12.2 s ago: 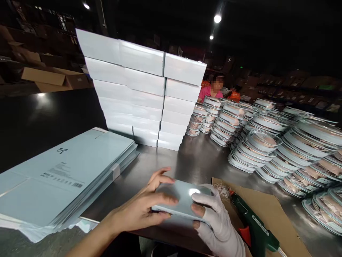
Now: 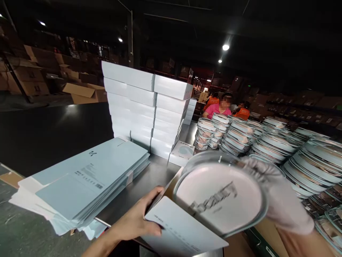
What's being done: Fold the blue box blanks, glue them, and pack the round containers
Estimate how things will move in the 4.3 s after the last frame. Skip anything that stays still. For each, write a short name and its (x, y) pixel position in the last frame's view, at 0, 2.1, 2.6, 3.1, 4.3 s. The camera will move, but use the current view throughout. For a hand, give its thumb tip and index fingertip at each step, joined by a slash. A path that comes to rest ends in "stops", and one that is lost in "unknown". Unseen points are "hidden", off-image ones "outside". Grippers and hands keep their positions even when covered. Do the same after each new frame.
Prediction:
green hot glue gun: (259, 243) hidden hidden hidden (245, 233)
light blue box: (179, 225) (191, 209) (181, 218) (175, 221) (189, 212)
left hand: (160, 241)/(169, 195) (185, 224)/(187, 202) (170, 220)/(175, 197) (157, 238)/(169, 208) (157, 196)/(159, 181)

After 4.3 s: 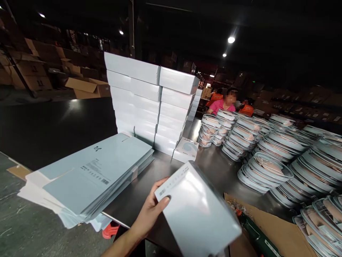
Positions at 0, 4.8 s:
light blue box: (198, 211) (193, 148)
light blue box: (96, 166) outside
left hand: (165, 193)/(166, 178) outside/(166, 245)
right hand: (207, 232)/(213, 204) outside/(263, 250)

